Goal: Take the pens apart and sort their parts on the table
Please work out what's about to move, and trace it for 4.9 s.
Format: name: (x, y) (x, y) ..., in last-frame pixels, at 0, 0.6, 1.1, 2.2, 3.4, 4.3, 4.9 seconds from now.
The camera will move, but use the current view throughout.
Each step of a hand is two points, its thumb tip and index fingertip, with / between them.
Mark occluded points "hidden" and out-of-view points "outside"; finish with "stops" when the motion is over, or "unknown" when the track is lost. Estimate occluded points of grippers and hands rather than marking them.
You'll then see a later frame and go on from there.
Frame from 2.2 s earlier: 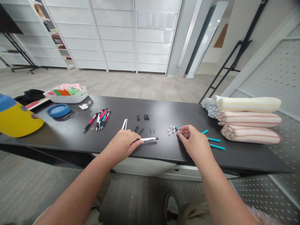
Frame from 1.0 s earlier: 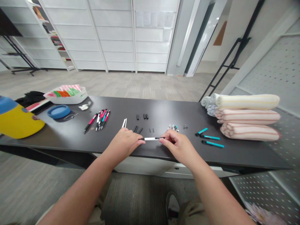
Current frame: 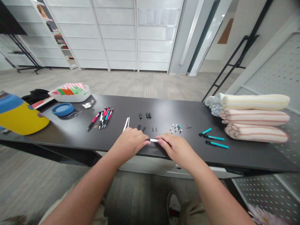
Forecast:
white pen barrel with black clip: (155, 141) (155, 142) (160, 143) (161, 144) (174, 138) (179, 137) (173, 132)
black pen grip section: hidden hidden (152, 143) (154, 143) (148, 138) stops
right hand: (159, 141)/(157, 142) (158, 143)/(156, 144) (158, 145)/(158, 144) (159, 145)/(159, 145) (169, 140)/(169, 137) (171, 139)/(171, 138) (169, 133)/(168, 137)

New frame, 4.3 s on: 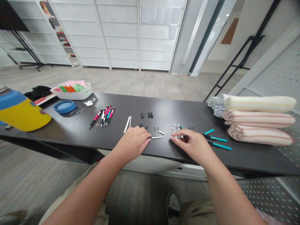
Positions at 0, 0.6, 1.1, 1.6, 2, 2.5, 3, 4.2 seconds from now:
white pen barrel with black clip: (181, 137) (176, 132) (160, 129) (157, 134) (175, 132) (185, 131) (185, 130) (170, 142)
right hand: (173, 139)/(173, 138) (171, 133)/(170, 137) (159, 130)/(160, 132) (153, 136)/(155, 138) (169, 133)/(169, 134) (182, 135)/(182, 136) (182, 135)/(183, 131) (171, 144)/(170, 131)

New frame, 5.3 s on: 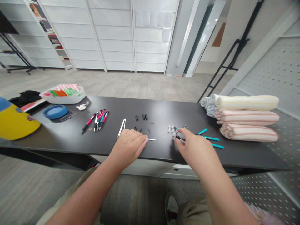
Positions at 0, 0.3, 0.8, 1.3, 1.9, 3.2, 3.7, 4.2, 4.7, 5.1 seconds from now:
white pen barrel with black clip: (180, 138) (179, 134) (178, 135) (162, 145) (172, 135) (179, 133) (195, 126) (224, 126) (208, 125) (200, 124)
left hand: (146, 142)/(147, 139) (146, 141)/(147, 139) (147, 142)/(148, 139) (148, 145)/(148, 146) (149, 145)/(150, 143) (148, 143)/(148, 142) stops
right hand: (178, 140)/(178, 133) (174, 135)/(177, 133) (174, 136)/(177, 134) (151, 145)/(149, 146) (171, 136)/(171, 135) (176, 133)/(179, 135) (193, 130)/(190, 130) (228, 118)/(222, 114) unknown

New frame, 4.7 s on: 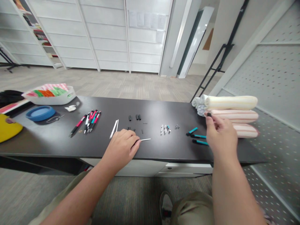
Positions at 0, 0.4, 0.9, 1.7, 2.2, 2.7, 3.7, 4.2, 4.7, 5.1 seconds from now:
white pen barrel with black clip: (198, 124) (191, 124) (187, 128) (191, 128) stops
thin white ink refill: (145, 139) (145, 139) (144, 140) (144, 138) (143, 141) (149, 133) (143, 122) (145, 126) stops
black pen grip section: (136, 141) (137, 141) (132, 142) (127, 136) (132, 138) (130, 138) (137, 134) (139, 133) (141, 133) (141, 132)
left hand: (139, 141)/(139, 142) (139, 142)/(139, 142) (134, 143)/(134, 141) (126, 139)/(127, 137) (132, 142)/(134, 135) (131, 139)/(132, 139) (136, 136)/(136, 136) (138, 135)/(138, 135) (138, 135)/(140, 135) (137, 134)/(140, 134)

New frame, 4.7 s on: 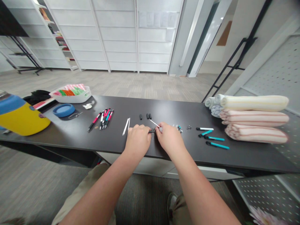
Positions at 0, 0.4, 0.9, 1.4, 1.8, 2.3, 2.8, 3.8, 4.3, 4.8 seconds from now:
thin white ink refill: (155, 124) (155, 124) (145, 123) (132, 134) (131, 130) (129, 126) stops
black pen grip section: (152, 131) (152, 130) (116, 120) (116, 123) (117, 125) (118, 125) (138, 136) (156, 142) (155, 142) (159, 136)
left hand: (149, 133)/(150, 133) (148, 133)/(151, 132) (118, 122)/(119, 123) (119, 125)/(116, 131) (120, 126)/(119, 132) (120, 126)/(120, 132) (137, 140)/(137, 137) (150, 143)/(144, 151) (151, 141)/(145, 149) (148, 138)/(150, 139)
right hand: (158, 129)/(158, 131) (158, 129)/(156, 130) (152, 127)/(151, 128) (137, 130)/(133, 129) (133, 132)/(131, 133) (133, 133)/(128, 132) (141, 137)/(140, 138) (154, 144)/(153, 139) (154, 143)/(150, 143) (158, 139)/(156, 137)

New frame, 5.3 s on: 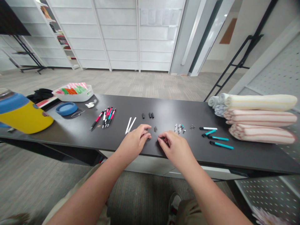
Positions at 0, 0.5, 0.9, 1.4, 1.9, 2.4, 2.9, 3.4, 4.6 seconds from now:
black pen grip section: (164, 139) (166, 140) (160, 137) (164, 139) (202, 129) (200, 130) (192, 124) (157, 136) (157, 139)
left hand: (147, 135)/(151, 129) (149, 136)/(153, 133) (152, 139)/(155, 136) (155, 140)/(156, 141) (156, 142)/(157, 138) (156, 141)/(157, 140) (156, 140)/(157, 137) (155, 137)/(156, 132) (158, 142)/(160, 139)
right hand: (160, 140)/(159, 140) (163, 139)/(162, 141) (162, 137)/(158, 137) (157, 139)/(157, 141) (195, 128)/(197, 129) (196, 129)/(197, 130) (190, 127)/(188, 124) (159, 141)/(153, 135) (158, 143)/(158, 140)

